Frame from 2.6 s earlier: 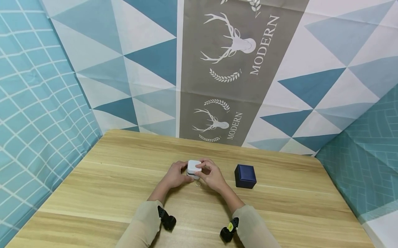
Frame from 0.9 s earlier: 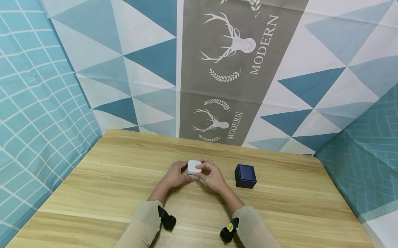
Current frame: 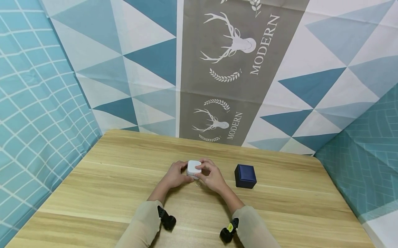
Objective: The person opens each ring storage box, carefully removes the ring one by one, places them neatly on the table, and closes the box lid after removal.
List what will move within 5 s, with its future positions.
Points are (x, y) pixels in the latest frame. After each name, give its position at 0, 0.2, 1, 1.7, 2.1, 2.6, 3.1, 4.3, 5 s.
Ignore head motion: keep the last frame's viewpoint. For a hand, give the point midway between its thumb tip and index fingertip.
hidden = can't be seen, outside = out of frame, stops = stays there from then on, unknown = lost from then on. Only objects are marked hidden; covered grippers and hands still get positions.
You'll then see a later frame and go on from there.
right hand: (192, 173) (191, 173) (192, 173) (192, 173) (192, 173) (192, 174) (192, 174) (202, 168) (206, 166)

